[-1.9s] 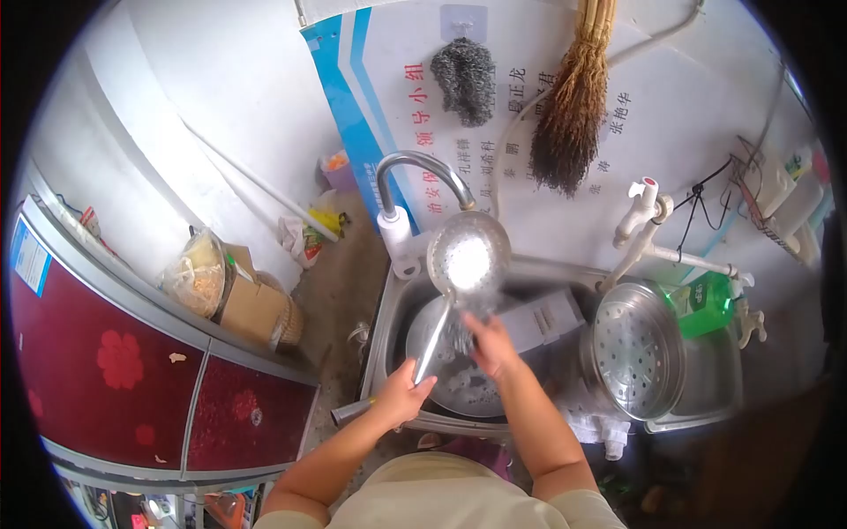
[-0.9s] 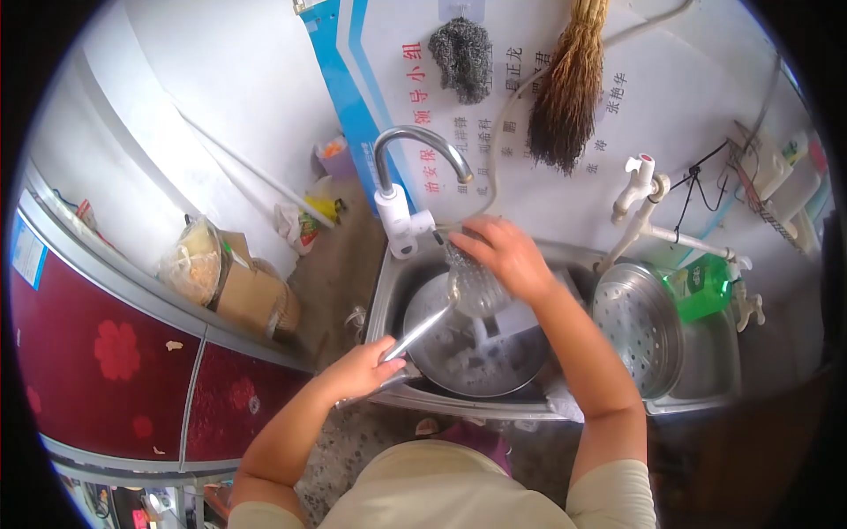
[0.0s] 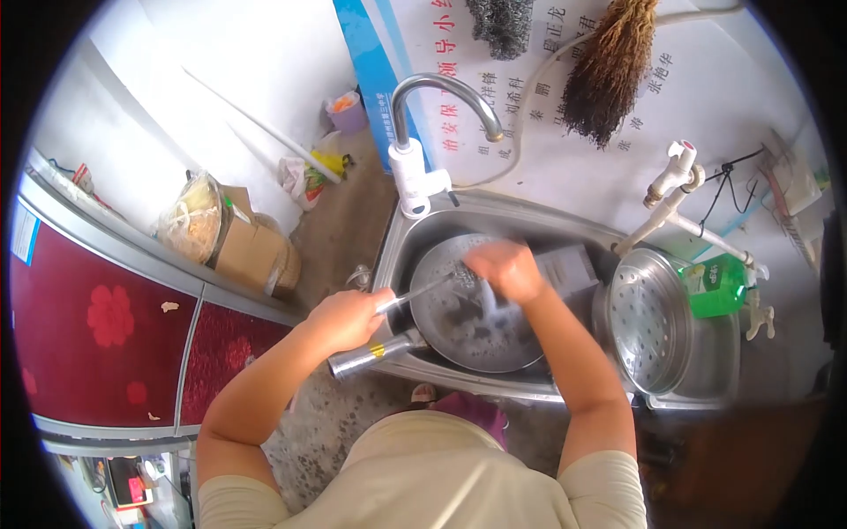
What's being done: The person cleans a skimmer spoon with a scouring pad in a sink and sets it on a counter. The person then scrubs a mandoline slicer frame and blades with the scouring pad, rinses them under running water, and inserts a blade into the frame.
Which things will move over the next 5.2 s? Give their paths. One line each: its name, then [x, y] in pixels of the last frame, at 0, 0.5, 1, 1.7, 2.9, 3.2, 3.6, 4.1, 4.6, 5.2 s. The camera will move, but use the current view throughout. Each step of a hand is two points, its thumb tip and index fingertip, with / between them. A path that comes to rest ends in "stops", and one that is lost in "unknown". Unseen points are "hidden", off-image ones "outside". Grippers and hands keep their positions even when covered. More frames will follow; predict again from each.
metal skimmer spoon: [458, 274] [464, 262] [458, 281] [439, 290] [444, 279] stops
steel wool scouring pad: [467, 272] [513, 246] [469, 274] [444, 286] [487, 265] [462, 279] [476, 274] [466, 281] [467, 281] [472, 264]
left hand: [380, 319]/[383, 302] [410, 301]/[404, 310] [423, 304]/[408, 326] [421, 307]/[401, 325] [385, 327]/[386, 303] [393, 319]/[388, 303] [404, 323]/[401, 308] [402, 324]/[399, 308] [401, 320]/[399, 305] [397, 317]/[398, 299]
right hand: [483, 266]/[472, 260] [508, 249]/[524, 232] [466, 286]/[470, 263] [452, 296]/[444, 275] [489, 269]/[485, 261] [461, 281]/[463, 270] [466, 280]/[471, 272] [459, 295]/[464, 283] [459, 296]/[466, 283] [466, 265]/[466, 256]

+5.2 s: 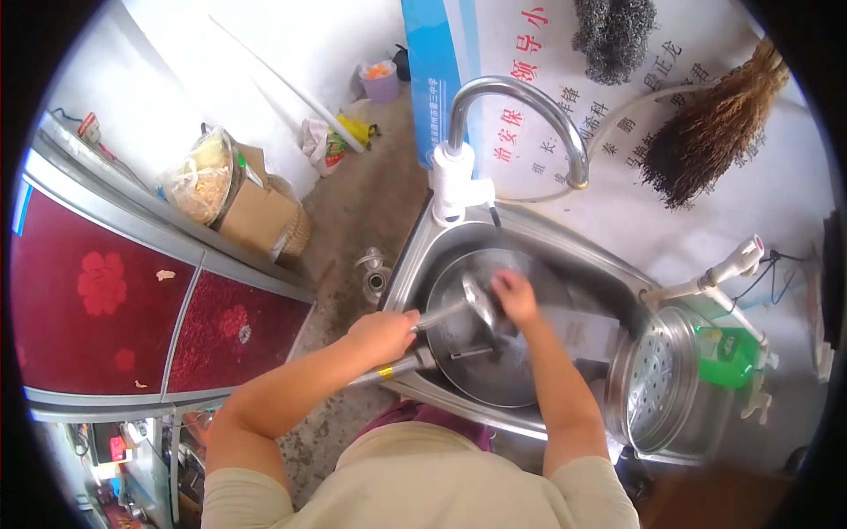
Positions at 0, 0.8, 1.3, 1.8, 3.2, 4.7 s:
metal skimmer spoon: [471, 302] [472, 305] [458, 312] [431, 314] [540, 282] [520, 354]
steel wool scouring pad: [498, 284] [517, 278] hidden hidden hidden hidden
left hand: [412, 337]/[415, 316] [403, 332]/[407, 313] [350, 322]/[359, 305] [342, 337]/[340, 315] [428, 288]/[435, 278] [532, 174]/[563, 212]
right hand: [491, 284]/[492, 274] [508, 282]/[509, 279] [513, 232]/[518, 233] [458, 251]/[487, 223] [569, 236]/[568, 228] [532, 283]/[520, 303]

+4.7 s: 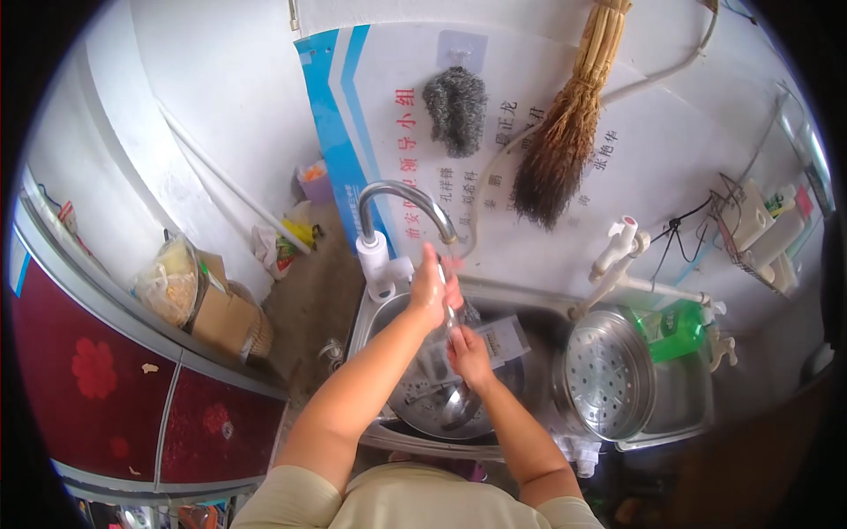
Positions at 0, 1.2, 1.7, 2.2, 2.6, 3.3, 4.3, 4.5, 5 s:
steel wool scouring pad: hidden [491, 314] [466, 320] [463, 286] [455, 307] [462, 289] [462, 316] stops
left hand: [427, 242]/[459, 264] [463, 330]/[463, 333] [470, 341]/[473, 341] [480, 347]/[477, 351] [484, 359]/[487, 352] [449, 318]/[467, 329] stops
right hand: [453, 327]/[448, 345] [481, 313]/[493, 317] [451, 333]/[471, 293] [443, 283]/[459, 271] [439, 322]/[448, 305] [464, 273]/[469, 261] [459, 313]/[459, 296] [461, 306]/[461, 290] [464, 314]/[465, 291]

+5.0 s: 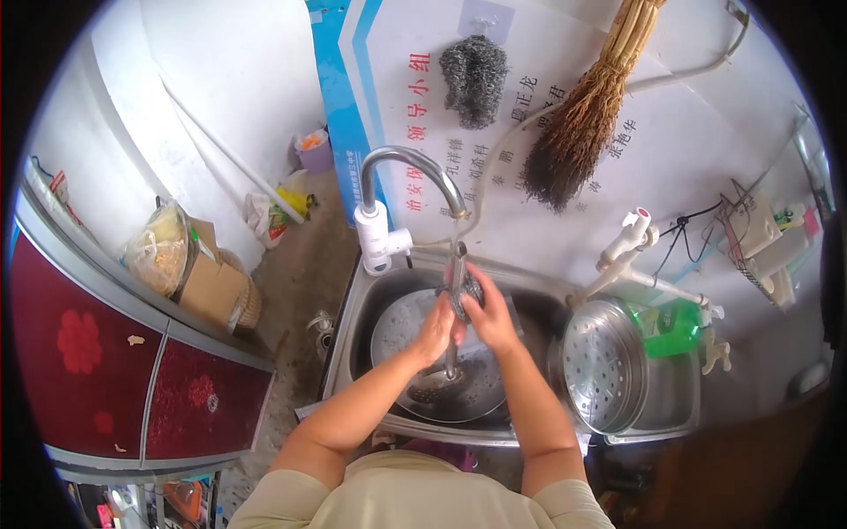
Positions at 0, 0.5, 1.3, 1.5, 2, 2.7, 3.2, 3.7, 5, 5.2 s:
metal skimmer spoon: [450, 368] [450, 369] [454, 374] [450, 371] [451, 368] [449, 352] [438, 324] [467, 321] [491, 368] [467, 368]
steel wool scouring pad: [467, 292] [465, 282] [479, 257] [477, 252] [479, 282] hidden hidden hidden hidden hidden
faucet lever handle: [409, 261] [409, 261] [409, 261] [409, 261] [409, 261] [409, 261] [409, 261] [408, 263] [415, 277] [415, 277]
left hand: [451, 300]/[466, 302] [451, 300]/[466, 301] [466, 313]/[470, 322] [460, 307]/[464, 318] [458, 307]/[466, 309] [455, 303]/[459, 288] [431, 292]/[432, 283] [415, 285]/[410, 268] [493, 379]/[498, 353] [483, 367]/[483, 359]
right hand: [465, 293]/[467, 269] [460, 275]/[458, 264] [486, 258]/[484, 252] [486, 245]/[488, 237] [473, 283]/[463, 259] [447, 244]/[453, 257] [486, 220]/[489, 239] [535, 238]/[535, 259] [460, 371]/[487, 358] [469, 417]/[494, 381]

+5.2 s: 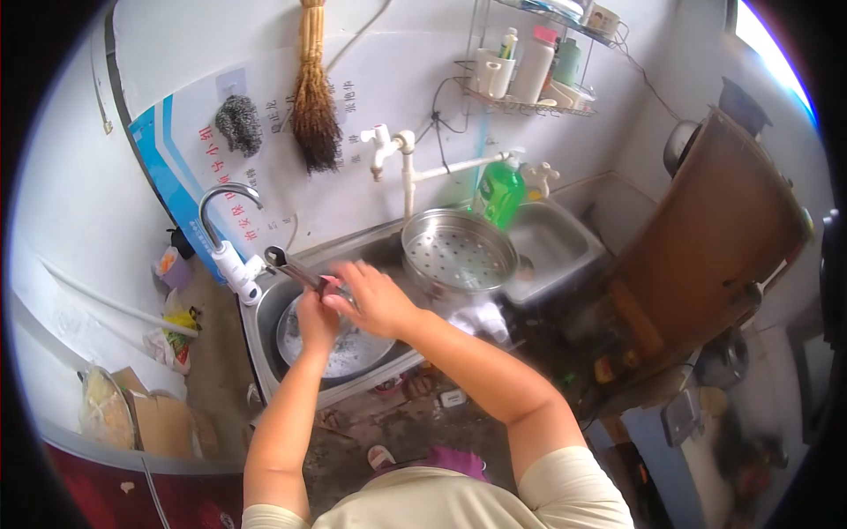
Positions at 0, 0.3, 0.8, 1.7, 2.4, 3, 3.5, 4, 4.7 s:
metal skimmer spoon: [315, 283] [351, 314] [326, 466] hidden hidden hidden hidden hidden hidden
left hand: [333, 284]/[333, 282] [352, 302]/[351, 300] [267, 492]/[268, 485] unknown
right hand: [334, 309]/[334, 277] [434, 350]/[425, 313] [368, 421]/[354, 397] unknown

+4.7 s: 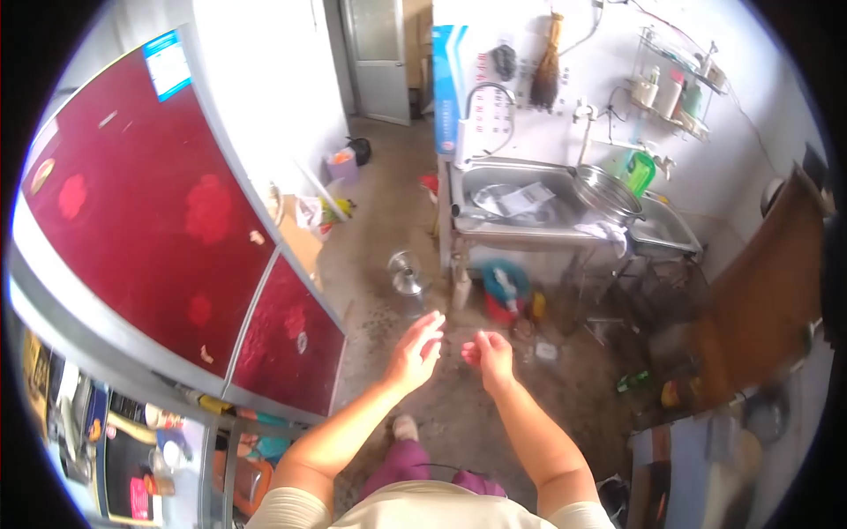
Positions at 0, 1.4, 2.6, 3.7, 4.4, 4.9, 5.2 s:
white mandoline slicer frame: [525, 198] [526, 190] [482, 179] [484, 201] [488, 194] [493, 176] [490, 176]
slicer blade insert: hidden [534, 188] [493, 176] [497, 198] [499, 192] [503, 173] [513, 183]
left hand: [435, 343]/[440, 320] [490, 179]/[489, 176] [472, 179]/[472, 176] [471, 203]/[472, 198] [475, 197]/[475, 193] [476, 180]/[477, 175] [470, 180]/[472, 177]
right hand: [481, 331]/[476, 338] [539, 190]/[534, 194] [511, 214]/[516, 211] [508, 205]/[509, 202] [516, 195]/[515, 191] [515, 185]/[516, 188] [519, 182]/[520, 186]

